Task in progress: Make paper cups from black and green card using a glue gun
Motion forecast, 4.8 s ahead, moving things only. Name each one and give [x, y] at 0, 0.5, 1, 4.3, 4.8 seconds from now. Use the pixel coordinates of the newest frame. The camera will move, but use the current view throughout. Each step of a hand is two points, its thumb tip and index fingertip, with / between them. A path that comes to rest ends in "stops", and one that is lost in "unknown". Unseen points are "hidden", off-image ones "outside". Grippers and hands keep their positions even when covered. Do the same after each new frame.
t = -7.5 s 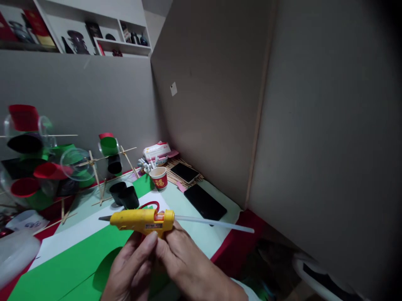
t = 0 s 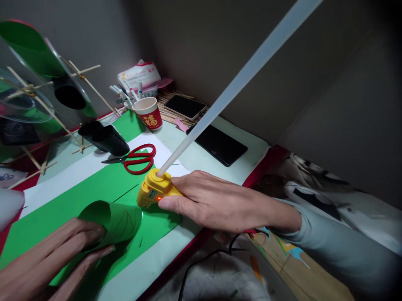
yellow hot glue gun: [155, 189] [155, 195] [157, 203] [134, 190] [142, 192]
right hand: [151, 201]/[185, 208] [153, 207]/[176, 220] [155, 223]/[177, 227] [131, 203]/[163, 206] [141, 206]/[177, 209]

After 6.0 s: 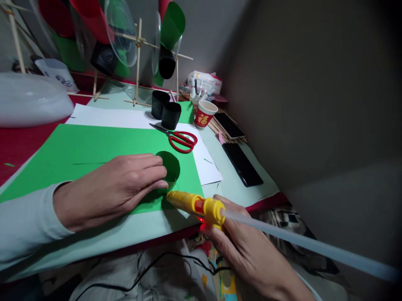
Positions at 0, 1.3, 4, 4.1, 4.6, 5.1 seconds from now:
yellow hot glue gun: [197, 207] [190, 215] [218, 168] [218, 167] [213, 163] [213, 164]
left hand: [169, 182]/[157, 191] [168, 181]/[156, 192] [149, 178]/[165, 165] [146, 177]/[162, 168] [148, 178]/[159, 171] [151, 177]/[162, 171]
right hand: [203, 222]/[202, 231] [195, 228]/[207, 241] [223, 176]/[218, 191] [221, 175]/[224, 192] [213, 171]/[220, 186] [215, 173]/[222, 189]

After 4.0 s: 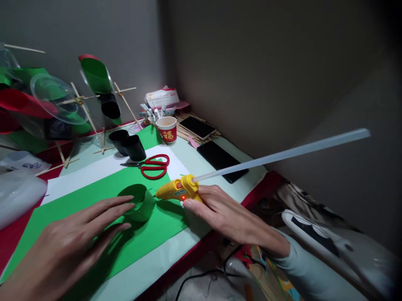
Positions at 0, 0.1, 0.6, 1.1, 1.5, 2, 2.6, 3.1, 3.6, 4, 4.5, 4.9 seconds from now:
yellow hot glue gun: [179, 189] [178, 188] [172, 186] [173, 188] [175, 190] [177, 195] [173, 204] [173, 193] [175, 197] [174, 207] [171, 217] [166, 224]
left hand: [119, 230]/[134, 208] [116, 230]/[132, 212] [119, 231]/[130, 215] [121, 228]/[132, 216] [124, 227]/[134, 216] [128, 227]/[135, 218] [128, 224]/[131, 224] [128, 228]/[133, 222] [128, 226]/[132, 222] stops
right hand: [182, 198]/[190, 212] [181, 198]/[195, 211] [173, 196]/[191, 206] [175, 198]/[193, 208] [178, 199]/[198, 209] [180, 205]/[198, 216] [176, 217]/[196, 225] [176, 203]/[197, 212] [178, 210]/[198, 217] [177, 221]/[197, 229] [175, 232]/[194, 241] [170, 242]/[189, 248]

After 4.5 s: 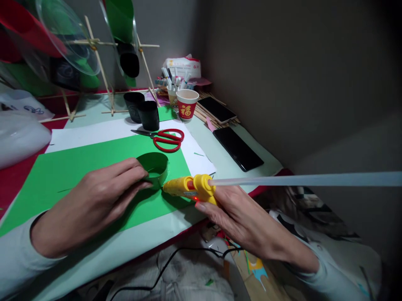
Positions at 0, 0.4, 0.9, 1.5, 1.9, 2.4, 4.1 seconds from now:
yellow hot glue gun: [190, 188] [183, 194] [194, 181] [194, 171] [204, 172] [208, 168] [196, 168]
left hand: [146, 186]/[148, 187] [148, 185]/[149, 187] [144, 188]/[146, 185] [140, 189]/[147, 186] [133, 189]/[153, 166] [135, 188]/[159, 168] unknown
right hand: [194, 203]/[212, 214] [187, 210]/[205, 219] [197, 194]/[218, 204] [195, 184]/[211, 193] [207, 183]/[221, 198] [213, 177]/[213, 194] [199, 178]/[215, 192]

